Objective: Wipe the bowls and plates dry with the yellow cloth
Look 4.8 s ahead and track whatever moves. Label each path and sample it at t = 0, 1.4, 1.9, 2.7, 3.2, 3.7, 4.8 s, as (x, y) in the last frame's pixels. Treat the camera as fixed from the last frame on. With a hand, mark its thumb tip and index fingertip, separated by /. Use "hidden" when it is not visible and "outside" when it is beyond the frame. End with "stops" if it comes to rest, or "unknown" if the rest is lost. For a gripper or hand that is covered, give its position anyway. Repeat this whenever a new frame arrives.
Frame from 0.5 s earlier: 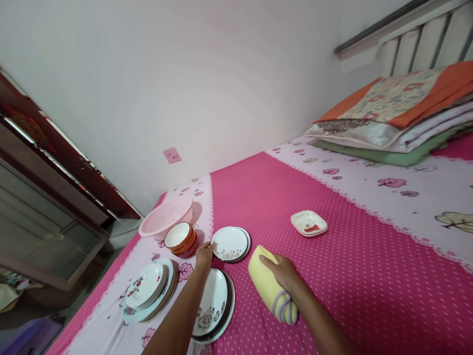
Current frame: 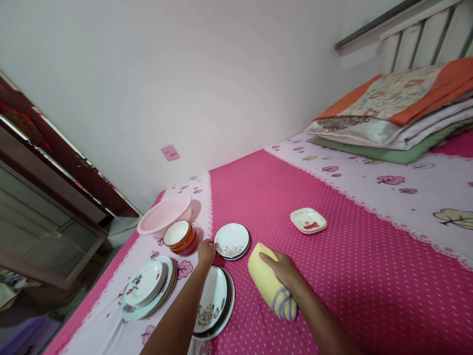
yellow cloth with purple stripes: (271, 281) (270, 281) (270, 262) (267, 268) (268, 267) (267, 267) (280, 270)
white floral plate with dark rim: (211, 300) (211, 300) (211, 300) (211, 300) (205, 298) (196, 299) (205, 314)
left hand: (219, 240)/(216, 240) (185, 264)/(185, 267) (168, 312)/(172, 309) (191, 274)/(186, 277) (189, 291)/(184, 297) (174, 291)/(168, 299) (170, 319)/(183, 303)
right hand: (259, 253)/(259, 257) (257, 257)/(258, 257) (271, 240)/(263, 249) (259, 258)/(262, 254) (260, 256)/(261, 254) (259, 255)/(261, 255) (276, 265)/(279, 253)

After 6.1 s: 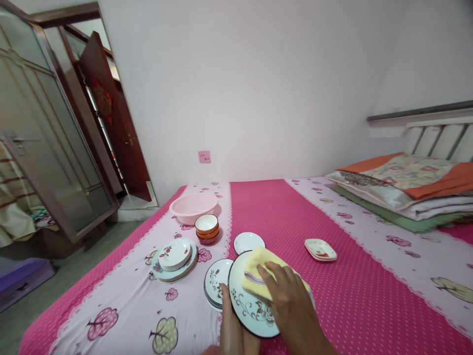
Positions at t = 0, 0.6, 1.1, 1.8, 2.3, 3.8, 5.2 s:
yellow cloth with purple stripes: (265, 275) (256, 324) (260, 279) (254, 291) (249, 301) (252, 284) (248, 285)
white floral plate with dark rim: (260, 294) (264, 304) (267, 312) (254, 297) (268, 300) (269, 306) (272, 305)
right hand: (277, 285)/(259, 269) (257, 328)/(246, 318) (273, 289)/(253, 272) unknown

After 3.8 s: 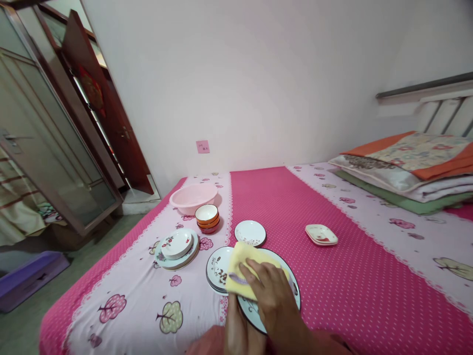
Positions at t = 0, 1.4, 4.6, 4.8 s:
yellow cloth with purple stripes: (250, 271) (246, 272) (267, 306) (267, 271)
white floral plate with dark rim: (268, 290) (271, 289) (269, 276) (275, 289)
left hand: (239, 280)/(251, 265) (242, 286)/(256, 272) (235, 301)/(242, 284) (272, 290)/(285, 295)
right hand: (256, 281)/(240, 264) (255, 284)/(237, 265) (258, 318)/(244, 308) (270, 285)/(250, 265)

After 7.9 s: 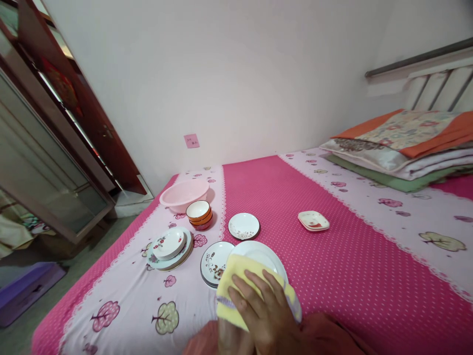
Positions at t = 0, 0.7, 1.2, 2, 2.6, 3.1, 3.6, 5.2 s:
yellow cloth with purple stripes: (250, 293) (280, 269) (279, 317) (248, 254) (283, 288) (253, 316) (246, 250) (240, 263)
white floral plate with dark rim: (258, 275) (252, 281) (252, 279) (256, 288) (245, 279) (251, 284) (257, 289) (258, 288)
left hand: (233, 293)/(258, 278) (223, 269)/(241, 256) (229, 270)/(253, 262) (225, 276)/(243, 259) (215, 270)/(236, 257) unknown
right hand: (240, 312)/(228, 291) (292, 278)/(277, 258) (271, 334)/(258, 324) (248, 262)/(234, 249) (289, 318)/(272, 286) (240, 326)/(230, 321) (248, 262)/(233, 245) (241, 273)/(227, 260)

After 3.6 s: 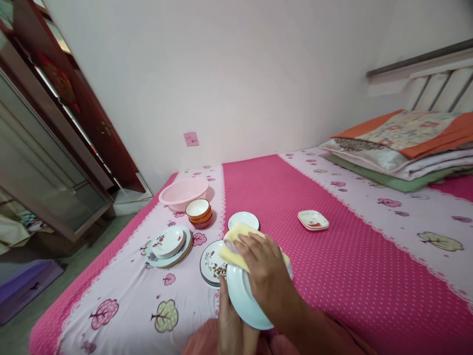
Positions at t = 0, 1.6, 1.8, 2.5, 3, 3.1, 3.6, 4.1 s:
yellow cloth with purple stripes: (247, 248) (240, 261) (256, 244) (278, 288) (241, 307) (235, 293) (272, 251) (282, 308)
white floral plate with dark rim: (257, 287) (258, 286) (254, 283) (244, 269) (250, 266) (252, 269) (251, 277) (252, 266)
left hand: (224, 276)/(240, 255) (226, 276)/(241, 256) (221, 275)/(239, 259) (219, 263)/(236, 249) (221, 278)/(227, 268) (250, 289)/(247, 274) (217, 268)/(236, 251) (222, 257)/(235, 246)
right hand: (249, 260)/(233, 243) (242, 271)/(227, 258) (262, 251)/(250, 232) (284, 311)/(270, 286) (238, 319)/(223, 306) (232, 308)/(220, 289) (271, 244)/(264, 231) (294, 329)/(283, 290)

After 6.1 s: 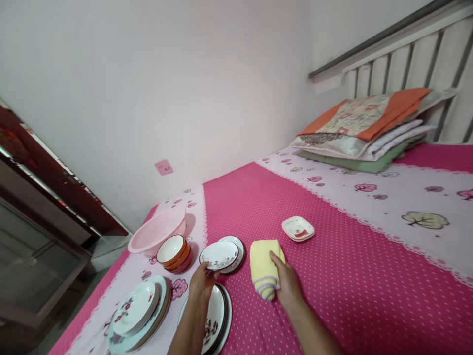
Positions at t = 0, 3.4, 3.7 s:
yellow cloth with purple stripes: (266, 267) (266, 286) (265, 286)
left hand: (206, 255)/(209, 256) (171, 328)/(171, 336) (167, 334)/(172, 337)
right hand: (267, 252)/(266, 251) (265, 271)/(266, 271) (259, 278)/(262, 274)

